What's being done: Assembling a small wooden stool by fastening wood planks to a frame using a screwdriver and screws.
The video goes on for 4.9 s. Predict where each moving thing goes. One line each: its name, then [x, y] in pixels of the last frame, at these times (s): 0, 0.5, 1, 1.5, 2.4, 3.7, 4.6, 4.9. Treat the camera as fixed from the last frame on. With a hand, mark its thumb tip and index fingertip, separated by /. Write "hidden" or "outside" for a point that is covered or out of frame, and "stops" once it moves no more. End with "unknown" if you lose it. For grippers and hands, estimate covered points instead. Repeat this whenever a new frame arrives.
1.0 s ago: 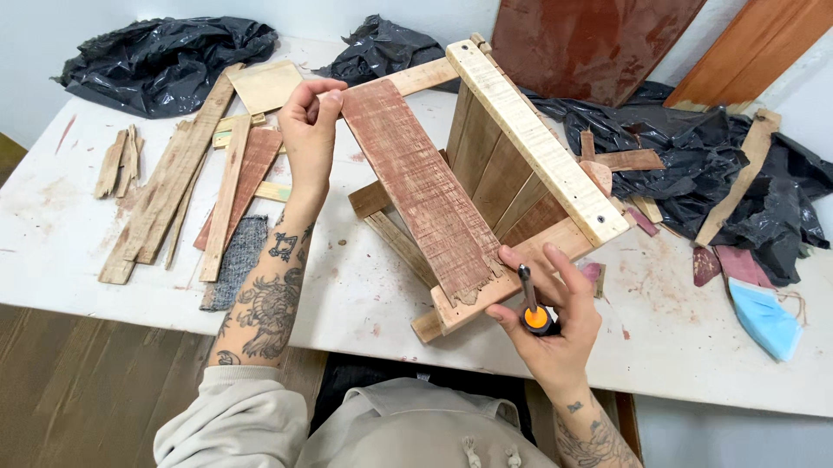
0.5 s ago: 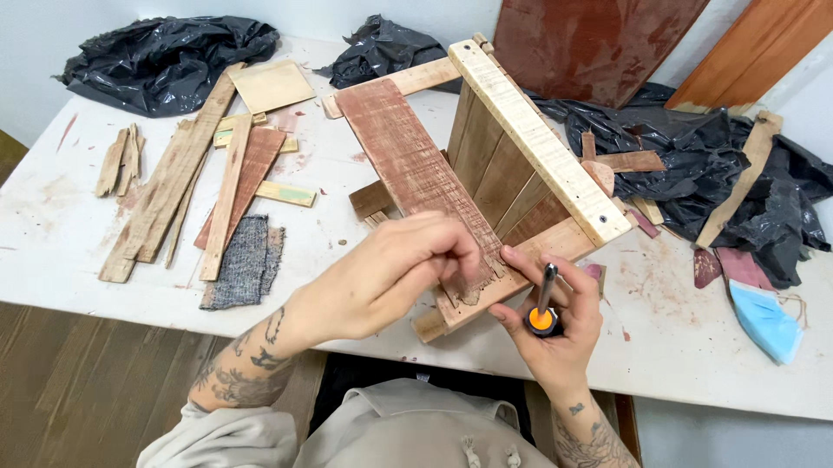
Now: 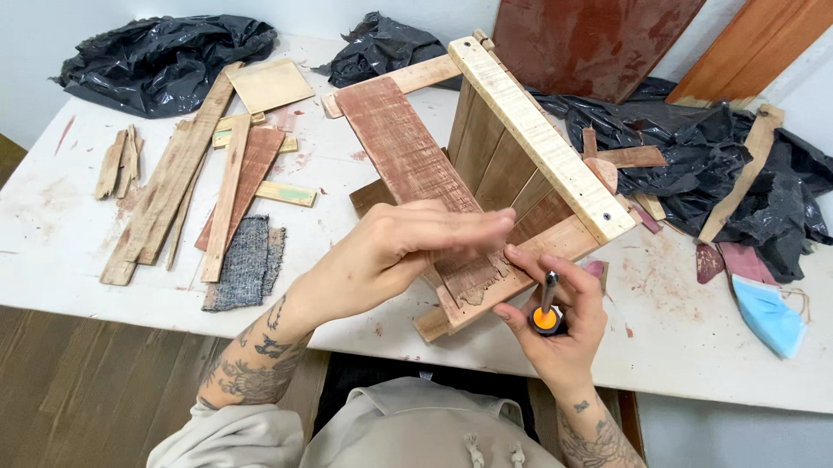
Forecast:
screwdriver with black and orange handle: [545, 316] [547, 317] [545, 319] [544, 319] [544, 321] [519, 323] [608, 351] [697, 261]
left hand: [436, 246]/[507, 220] [430, 230]/[427, 227] [470, 269]/[517, 248] [477, 278]/[527, 267] [482, 276]/[484, 273] [473, 286]/[468, 283] [480, 291]/[478, 278] [486, 289]/[482, 277]
right hand: [498, 307]/[542, 268] [497, 308]/[545, 268] [497, 307]/[543, 271] [497, 309]/[543, 267] [497, 308]/[537, 271] [483, 314]/[502, 279] [564, 346]/[560, 303] [690, 265]/[649, 281]

